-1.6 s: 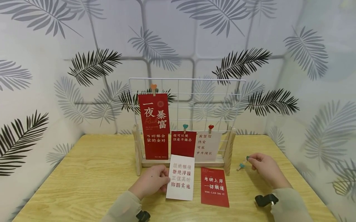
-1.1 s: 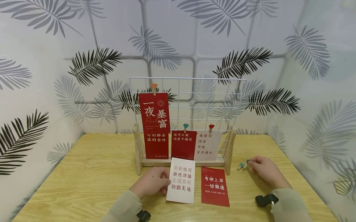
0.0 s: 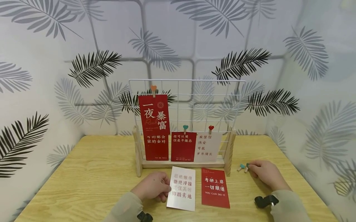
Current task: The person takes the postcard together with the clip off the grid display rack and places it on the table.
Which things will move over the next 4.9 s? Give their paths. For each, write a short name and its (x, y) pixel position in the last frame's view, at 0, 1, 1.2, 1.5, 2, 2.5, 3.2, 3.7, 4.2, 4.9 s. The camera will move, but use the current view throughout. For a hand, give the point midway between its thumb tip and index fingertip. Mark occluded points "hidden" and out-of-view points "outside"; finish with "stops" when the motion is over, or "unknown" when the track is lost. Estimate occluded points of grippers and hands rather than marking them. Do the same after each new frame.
left hand: (172, 182) (172, 183) (172, 182) (172, 183) (172, 180) (173, 176) (172, 173) (172, 171) (170, 167) (168, 162)
right hand: (244, 162) (243, 162) (243, 161) (243, 160) (243, 158) (240, 153) (235, 147) (231, 148) (224, 149) (209, 150)

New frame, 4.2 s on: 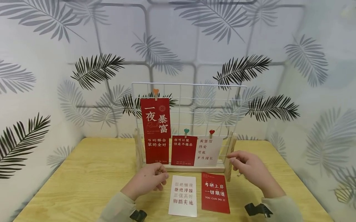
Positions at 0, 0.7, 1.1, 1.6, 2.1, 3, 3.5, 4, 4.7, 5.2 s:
left hand: (170, 170) (168, 165) (165, 160) (159, 153) (153, 146) (148, 134) (149, 125) (152, 126) (149, 125) (147, 124)
right hand: (224, 154) (209, 154) (203, 148) (198, 142) (193, 138) (180, 122) (165, 101) (160, 95) (158, 95) (160, 97)

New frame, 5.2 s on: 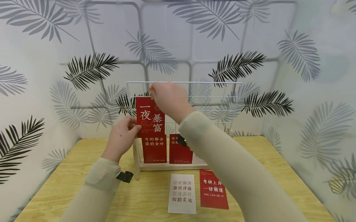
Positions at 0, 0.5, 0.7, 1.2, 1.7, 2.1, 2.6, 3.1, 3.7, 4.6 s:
red postcard with four large characters 一夜暴富: (150, 117) (151, 118) (151, 118) (150, 118) (150, 119) (151, 122) (151, 127) (151, 134) (152, 141) (152, 155)
orange heart clip: (151, 92) (151, 94) (151, 94) (152, 95) (155, 95) (157, 97) (163, 99) (174, 115) (192, 127) (221, 143)
left hand: (144, 123) (144, 124) (144, 124) (143, 124) (143, 125) (143, 129) (143, 134) (142, 139) (144, 146) (145, 157)
right hand: (155, 96) (154, 94) (155, 95) (156, 96) (157, 95) (160, 96) (166, 101) (176, 114) (192, 124) (219, 140)

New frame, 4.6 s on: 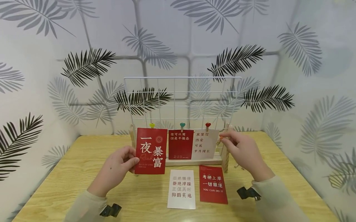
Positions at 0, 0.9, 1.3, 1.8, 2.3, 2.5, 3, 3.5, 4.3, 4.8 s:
red postcard with four large characters 一夜暴富: (151, 151) (149, 168) (148, 172) (149, 179) (148, 181) (148, 183) (148, 185) (148, 186) (151, 189) (151, 189)
orange heart clip: (220, 139) (247, 150) (254, 153) (255, 160) (251, 165) (251, 165) (250, 166) (250, 166) stops
left hand: (144, 154) (143, 168) (141, 172) (142, 178) (142, 181) (141, 182) (141, 184) (141, 184) (141, 183) (143, 175)
right hand: (218, 136) (243, 144) (249, 147) (249, 154) (247, 158) (246, 159) (246, 160) (246, 160) (246, 161) (245, 156)

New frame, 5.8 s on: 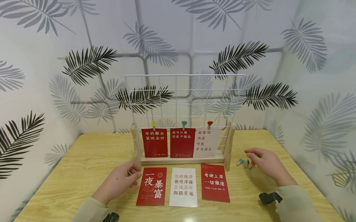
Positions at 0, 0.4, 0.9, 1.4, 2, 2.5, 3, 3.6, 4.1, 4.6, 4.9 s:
left hand: (145, 167) (146, 167) (153, 166) (162, 162) (166, 158) (171, 157) (175, 156) (181, 154) (190, 150) (194, 146) (197, 144)
right hand: (241, 148) (238, 146) (233, 143) (228, 142) (223, 137) (219, 133) (215, 128) (211, 124) (208, 122) stops

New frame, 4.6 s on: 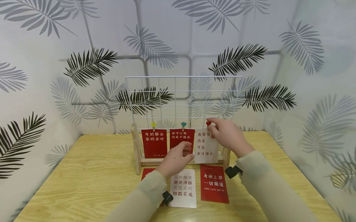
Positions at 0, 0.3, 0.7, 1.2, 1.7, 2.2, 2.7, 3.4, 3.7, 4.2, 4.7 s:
white postcard with thin red handwriting: (206, 146) (207, 147) (207, 146) (208, 146) (208, 147) (209, 148) (208, 150) (202, 154) (197, 155) (189, 160) (180, 162)
red heart clip: (209, 125) (208, 124) (209, 124) (208, 125) (208, 127) (210, 126) (212, 127) (217, 130) (221, 132) (229, 136) (234, 139)
left hand: (193, 146) (196, 145) (197, 145) (198, 145) (198, 145) (199, 147) (197, 148) (191, 151) (187, 153) (179, 157) (170, 159)
right hand: (205, 122) (205, 122) (206, 122) (206, 123) (207, 124) (209, 124) (210, 125) (215, 127) (219, 130) (225, 134) (230, 137)

